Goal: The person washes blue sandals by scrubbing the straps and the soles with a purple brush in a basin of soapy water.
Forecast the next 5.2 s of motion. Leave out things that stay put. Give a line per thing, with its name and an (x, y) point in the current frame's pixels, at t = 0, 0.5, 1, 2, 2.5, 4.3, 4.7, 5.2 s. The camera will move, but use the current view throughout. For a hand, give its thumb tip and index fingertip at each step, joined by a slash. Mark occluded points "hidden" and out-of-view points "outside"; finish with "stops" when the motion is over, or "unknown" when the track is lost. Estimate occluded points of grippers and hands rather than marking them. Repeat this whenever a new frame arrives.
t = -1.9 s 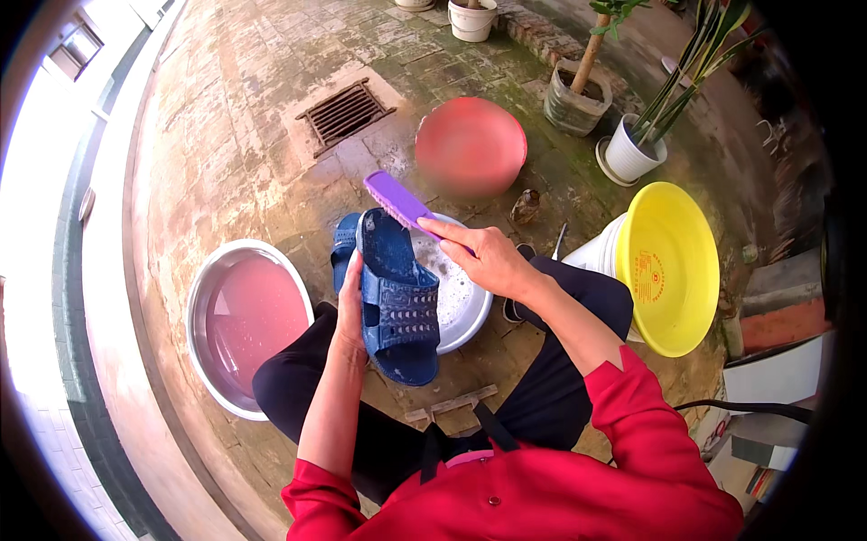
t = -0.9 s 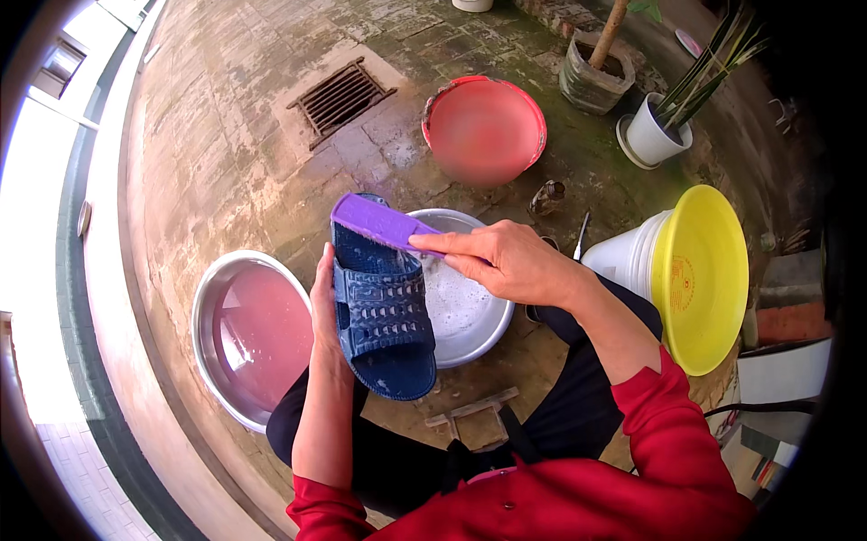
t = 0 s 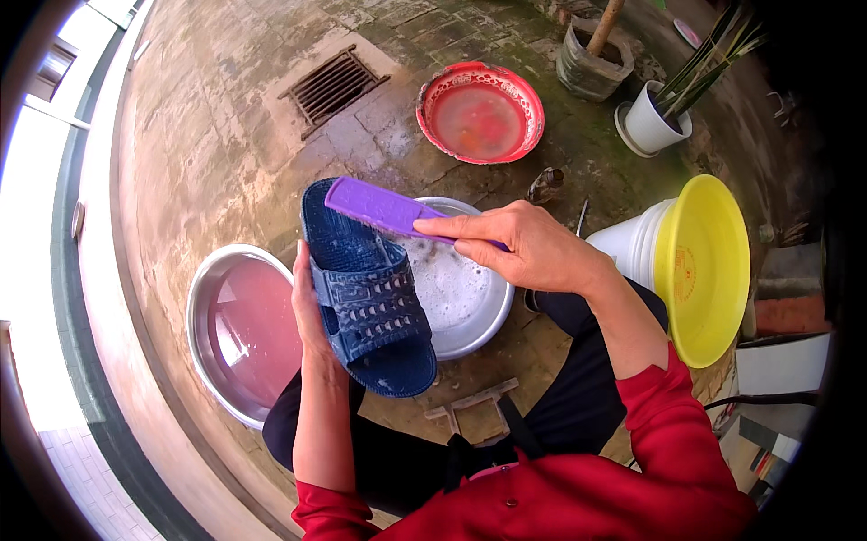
blue sandal: (368, 289) (369, 293) (387, 302) (415, 278) (389, 277) (408, 289) (395, 298) (414, 261)
purple scrub brush: (401, 215) (414, 181) (412, 158) (426, 136) (386, 205) (383, 218) (388, 225) (426, 181)
left hand: (300, 244)/(350, 231) (302, 249)/(351, 235) (325, 261)/(418, 255) (433, 302)/(403, 235) (405, 268)/(372, 232) (421, 286)/(394, 253) (393, 270)/(385, 250) (430, 293)/(382, 228)
right hand: (460, 251)/(423, 224) (466, 231)/(435, 204) (456, 205)/(441, 173) (460, 197)/(450, 185) (437, 251)/(408, 204) (438, 253)/(397, 217) (444, 257)/(406, 225) (438, 239)/(449, 210)

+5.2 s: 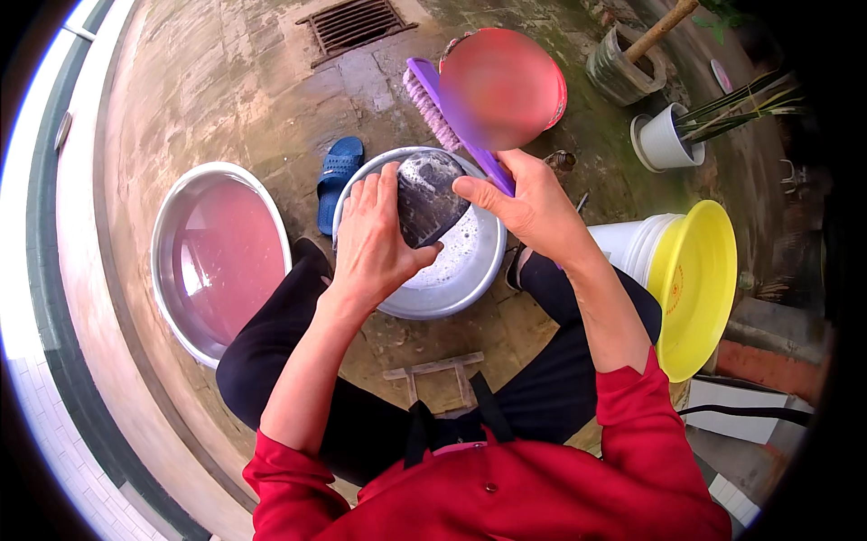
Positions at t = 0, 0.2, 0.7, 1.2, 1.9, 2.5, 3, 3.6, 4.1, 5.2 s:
blue sandal: (420, 206) (409, 219) (424, 145) (338, 171) (363, 204) (371, 216) (372, 231) (403, 245) (400, 246) (366, 236)
purple scrub brush: (455, 123) (462, 143) (546, 133) (383, 244) (483, 111) (438, 130) (463, 92) (460, 96) (458, 104) (442, 154)
left hand: (427, 244)/(393, 163) (436, 259)/(411, 165) (316, 176)/(333, 179) (271, 169)/(332, 158) (286, 178)/(409, 157) (302, 175)/(418, 169) (315, 188)/(423, 191) (343, 193)/(446, 210) (343, 195)/(438, 214) (304, 193)/(411, 196)
right hand: (457, 186)/(469, 161) (451, 202)/(455, 187) (520, 141)/(519, 129) (418, 267)/(417, 235) (474, 196)/(462, 167) (492, 182)/(463, 139) (501, 150)/(484, 103) (498, 150)/(479, 110) (493, 151)/(473, 108) (486, 205)/(461, 163)

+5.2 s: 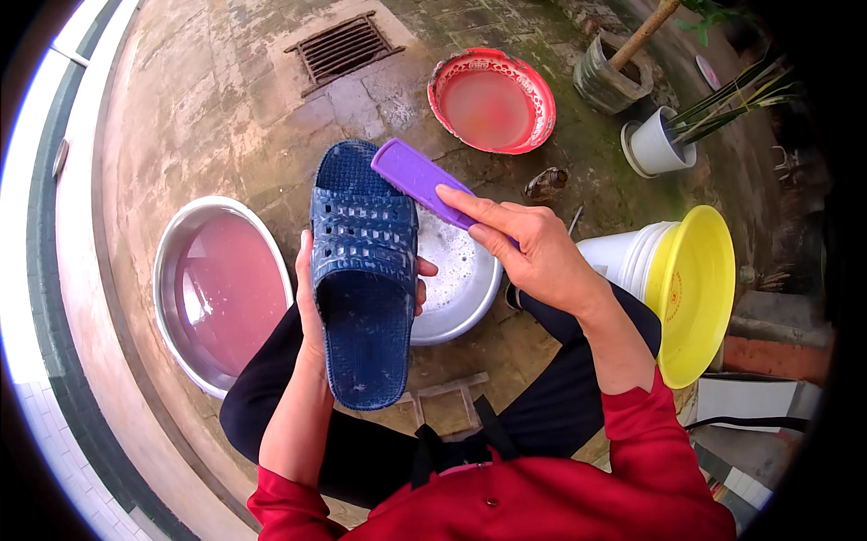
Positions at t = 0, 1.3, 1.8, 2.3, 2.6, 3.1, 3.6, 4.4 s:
blue sandal: (364, 272) (383, 288) (387, 292) (418, 287) (403, 270) (412, 269) (394, 280) (402, 271)
purple scrub brush: (433, 187) (479, 127) (466, 144) (472, 140) (472, 161) (464, 170) (471, 144) (439, 163)
left hand: (301, 234)/(406, 230) (327, 248)/(435, 256) (336, 252)/(443, 278) (427, 265)/(404, 264) (426, 273)/(385, 250) (414, 244)/(415, 249) (342, 245)/(435, 244) (355, 219)/(414, 222)
right hand: (480, 234)/(453, 195) (509, 179)/(491, 134) (508, 199)/(488, 154) (513, 192)/(493, 146) (526, 218)/(508, 172) (516, 220)/(497, 174) (505, 194)/(491, 146) (482, 210)/(465, 160)

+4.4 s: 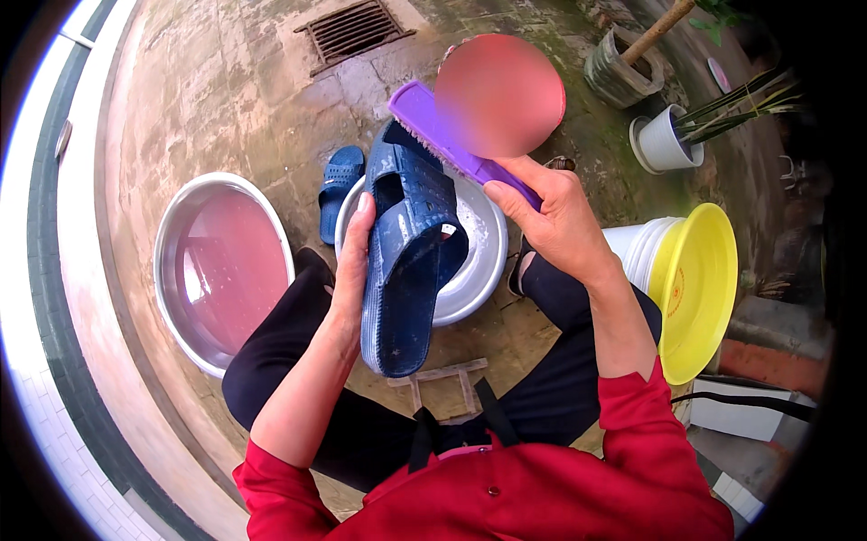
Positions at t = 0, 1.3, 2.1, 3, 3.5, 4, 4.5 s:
blue sandal: (408, 248) (387, 211) (357, 215) (372, 223) (350, 223) (312, 220) (420, 182)
purple scrub brush: (452, 139) (448, 137) (424, 182) (430, 163) (423, 165) (426, 186) (497, 148)
left hand: (364, 192)/(422, 199) (437, 244)/(394, 177) (395, 254)/(372, 191) (391, 273)/(379, 209) (323, 245)/(381, 178) (268, 191)/(339, 157) (434, 249)/(385, 162)
right hand: (493, 189)/(479, 138) (487, 191)/(476, 135) (487, 221)/(448, 182) (486, 213)/(455, 170) (478, 220)/(450, 174) (472, 230)/(449, 177) (462, 170)/(471, 148)

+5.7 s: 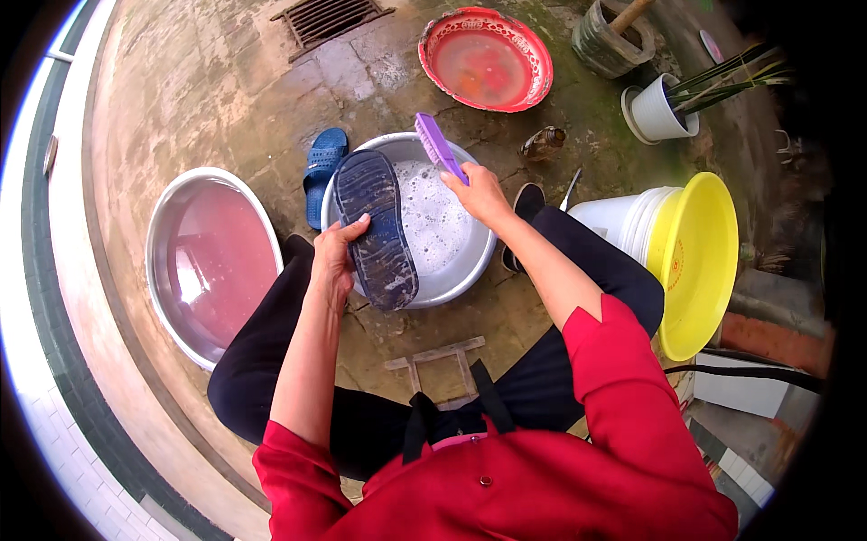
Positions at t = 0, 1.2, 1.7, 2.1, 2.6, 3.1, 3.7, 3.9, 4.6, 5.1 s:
blue sandal: (375, 230) (423, 258) (426, 257) (426, 264) (431, 256) (427, 257) (421, 258) (428, 256) (421, 261) (424, 261)
purple scrub brush: (444, 154) (423, 211) (420, 207) (417, 224) (432, 202) (423, 201) (418, 262) (435, 209) (429, 266) (435, 256)
left hand: (365, 218)/(365, 216) (432, 281)/(409, 272) stops
right hand: (441, 177)/(455, 181) (429, 228)/(422, 209) (424, 222)/(418, 204) (428, 243)/(417, 225) (436, 224)/(427, 207) (428, 228)/(419, 209) (434, 274)/(423, 251) (438, 242)/(433, 219) (440, 288)/(434, 261) (441, 282)/(439, 255)

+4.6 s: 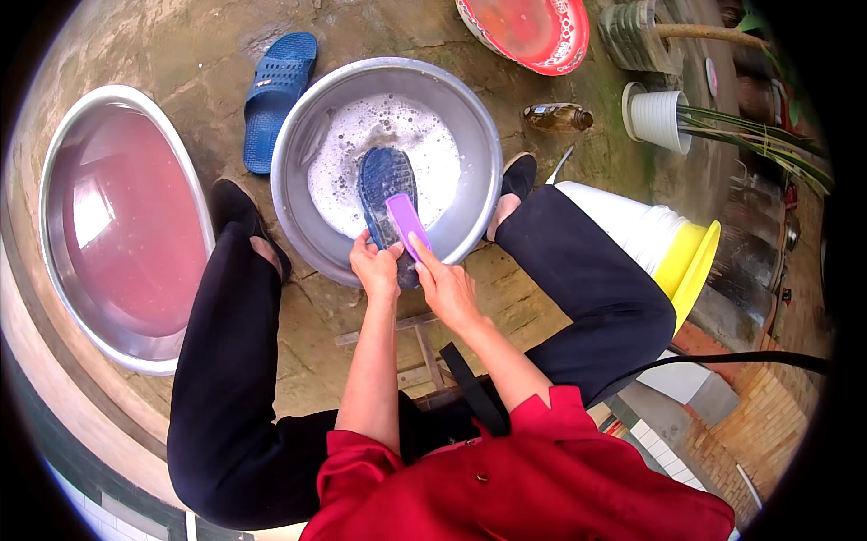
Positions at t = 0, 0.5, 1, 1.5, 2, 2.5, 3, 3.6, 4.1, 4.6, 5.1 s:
blue sandal: (389, 214) (391, 214) (396, 213) (401, 212) (403, 211) (396, 212) (398, 209) (395, 217) (410, 215) (407, 213) (401, 217)
purple scrub brush: (409, 229) (414, 214) (424, 188) (428, 174) (428, 173) (413, 195) (395, 239) (408, 195) (431, 173) (427, 168) (417, 161)
left hand: (399, 247)/(370, 230) (400, 245)/(371, 229) (404, 244)/(374, 228) (406, 241)/(376, 225) (406, 242)/(375, 226) (385, 227)/(373, 218) (371, 225)/(378, 217) (365, 221)/(382, 218) (361, 223)/(378, 219) (380, 216)/(374, 215) (383, 222)/(369, 214)
right hand: (420, 257)/(416, 224) (419, 248)/(419, 215) (423, 220)/(427, 191) (423, 206)/(427, 176) (422, 207)/(424, 176) (418, 240)/(415, 202) (409, 270)/(403, 232) (421, 233)/(416, 198) (429, 211)/(426, 178) (423, 207)/(421, 173) (417, 203)/(415, 169)

